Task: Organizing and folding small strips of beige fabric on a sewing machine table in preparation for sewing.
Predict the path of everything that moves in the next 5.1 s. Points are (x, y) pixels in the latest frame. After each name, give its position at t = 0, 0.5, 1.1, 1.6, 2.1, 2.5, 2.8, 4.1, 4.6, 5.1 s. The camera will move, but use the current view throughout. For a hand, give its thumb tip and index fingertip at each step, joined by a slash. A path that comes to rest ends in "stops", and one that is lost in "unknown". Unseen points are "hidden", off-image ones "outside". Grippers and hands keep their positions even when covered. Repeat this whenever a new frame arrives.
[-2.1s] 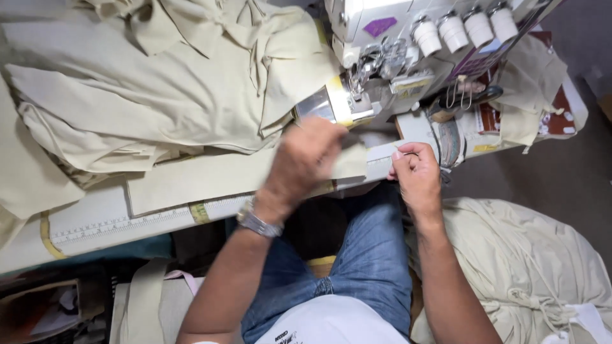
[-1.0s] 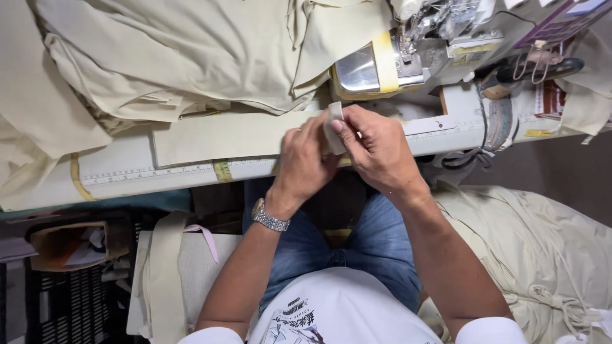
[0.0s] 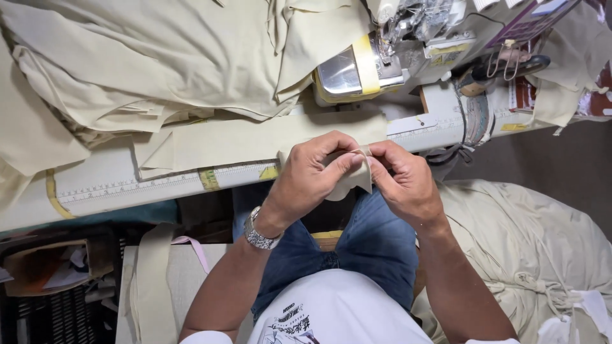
beige fabric strip: (339, 180) (339, 172) (370, 88) (370, 90) (370, 77) (327, 16) (328, 47) stops
beige fabric strip: (253, 141) (253, 141) (253, 141) (253, 141) (253, 141) (253, 141) (253, 141) (279, 155) (354, 165) (356, 170)
left hand: (360, 157)/(362, 157) (361, 160)/(354, 140) (381, 71)/(377, 77) (384, 72)/(381, 74) (377, 56)/(375, 63) outside/(345, 0) (363, 84)/(363, 86) (192, 134)/(182, 131) (349, 169)/(354, 136) (358, 168)/(359, 165)
right hand: (363, 157)/(356, 155) (363, 162)/(352, 159) (395, 94)/(401, 84) (398, 94)/(395, 72) (395, 85)/(401, 61) (394, 69)/(396, 69) (425, 120)/(425, 111) (384, 132)/(376, 133) (373, 145)/(363, 146) (371, 147)/(363, 151)

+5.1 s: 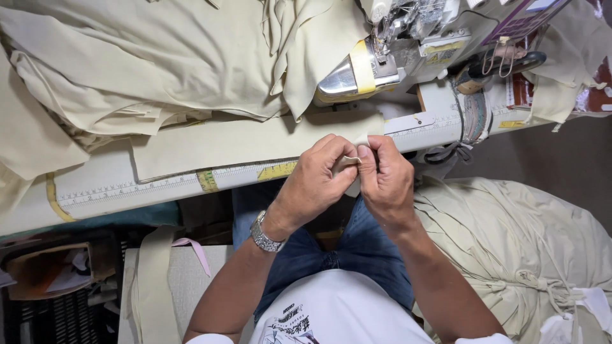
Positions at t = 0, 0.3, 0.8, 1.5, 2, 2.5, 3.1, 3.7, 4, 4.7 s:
beige fabric strip: (352, 167) (359, 172) (353, 188) (349, 179) (355, 147) (364, 83) (320, 5) (314, 45) stops
beige fabric strip: (253, 143) (253, 143) (253, 143) (253, 143) (253, 143) (253, 143) (253, 143) (253, 143) (253, 143) (283, 125)
left hand: (355, 166)/(355, 163) (342, 177)/(337, 175) (360, 171)/(366, 168) (341, 160)/(342, 157) (357, 124)/(363, 114) (372, 57)/(370, 60) outside (367, 135)/(362, 119) (367, 124)/(359, 118) (370, 128)/(366, 135)
right hand: (367, 145)/(360, 149) (383, 144)/(375, 146) (366, 162)/(358, 161) (359, 179)/(353, 160) (388, 129)/(379, 128) (390, 83)/(395, 76) (399, 90)/(402, 87) (397, 109)/(390, 98) (398, 109)/(395, 98) (410, 106)/(403, 97)

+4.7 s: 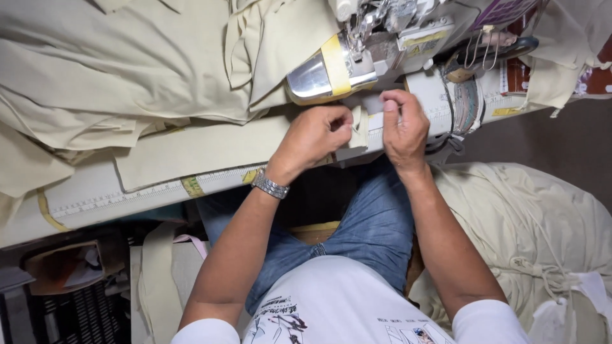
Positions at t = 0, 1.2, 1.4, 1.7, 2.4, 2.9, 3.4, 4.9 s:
beige fabric strip: (239, 146) (226, 146) (190, 170) (288, 185) (309, 181) (334, 81) (316, 47) (289, 50)
beige fabric strip: hidden hidden hidden (211, 152) (211, 152) (211, 152) (211, 152) (205, 167)
left hand: (352, 125)/(348, 132) (107, 167)/(110, 143) (131, 164)/(123, 158) (322, 169)/(327, 164) (327, 168)/(323, 143) (350, 58)/(343, 56) (328, 10)/(318, 17) (340, 145)/(336, 133)
right hand: (393, 99)/(386, 90) (402, 94)/(402, 94) (377, 123)/(384, 138) (338, 159)/(330, 157) (343, 164)/(331, 168) (371, 78)/(377, 71) (365, 59)/(375, 69) (342, 125)/(337, 131)

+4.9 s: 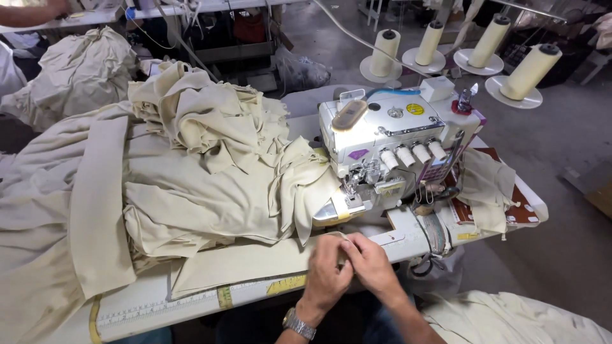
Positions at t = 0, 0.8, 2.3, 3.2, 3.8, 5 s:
beige fabric strip: (258, 262) (302, 265) (330, 276) (335, 203) (309, 192) (309, 192)
left hand: (348, 255)/(344, 246) (259, 266)/(265, 257) (327, 261)/(329, 258) (336, 187)/(335, 193) (348, 235)/(348, 232) (337, 261)/(333, 238)
right hand: (348, 243)/(344, 249) (358, 253)/(357, 255) (342, 279)/(336, 266) (359, 206)/(365, 206) (398, 243)/(400, 239) (344, 245)/(347, 249)

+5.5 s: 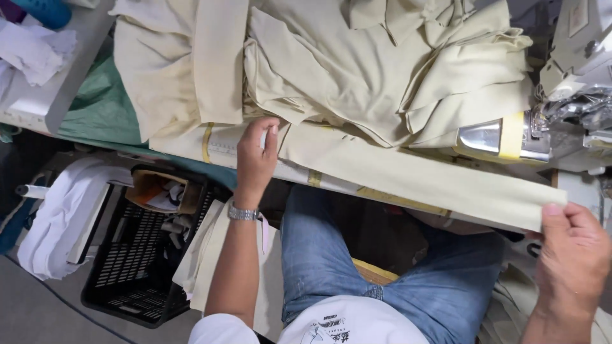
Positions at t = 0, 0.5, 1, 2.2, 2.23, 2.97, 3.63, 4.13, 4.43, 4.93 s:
beige fabric strip: (421, 180) (445, 188) (435, 216) (511, 156) (515, 154) (488, 77) (475, 109) stops
beige fabric strip: hidden hidden (384, 161) (384, 161) (384, 161) (384, 161) (384, 161) (384, 161) (390, 169) (393, 169)
bunch of beige fabric pieces: (408, 10) (408, 10) (408, 10) (408, 10) (408, 10) (408, 10) outside (419, 9) (427, 22) (427, 22)
left hand: (280, 131)/(284, 124) (294, 147)/(312, 126) (432, 204)/(442, 196) (531, 147)/(522, 147) (534, 143)/(524, 142) (512, 58)/(514, 55) outside (407, 4)/outside (490, 193)/(499, 193) (485, 205)/(493, 199)

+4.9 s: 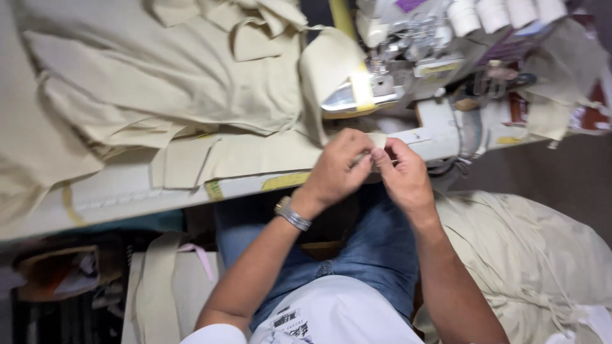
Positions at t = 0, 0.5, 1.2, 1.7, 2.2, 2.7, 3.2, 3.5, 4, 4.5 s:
beige fabric strip: (282, 153) (330, 159) (354, 196) (347, 194) (365, 102) (347, 68) (322, 56) stops
left hand: (368, 155)/(372, 148) (155, 188)/(162, 159) (360, 180)/(359, 183) (359, 186)/(353, 168) (379, 85)/(373, 87) (355, 42)/(351, 43) (265, 98)/(265, 89) (141, 155)/(142, 146) (347, 162)/(345, 159) (370, 145)/(366, 147)
right hand: (383, 146)/(379, 148) (463, 135)/(464, 139) (364, 179)/(355, 178) (363, 183)/(351, 188) (394, 104)/(398, 96) (387, 89)/(392, 91) (445, 162)/(450, 160) (425, 183)/(426, 182) (382, 163)/(381, 160) (415, 153)/(409, 155)

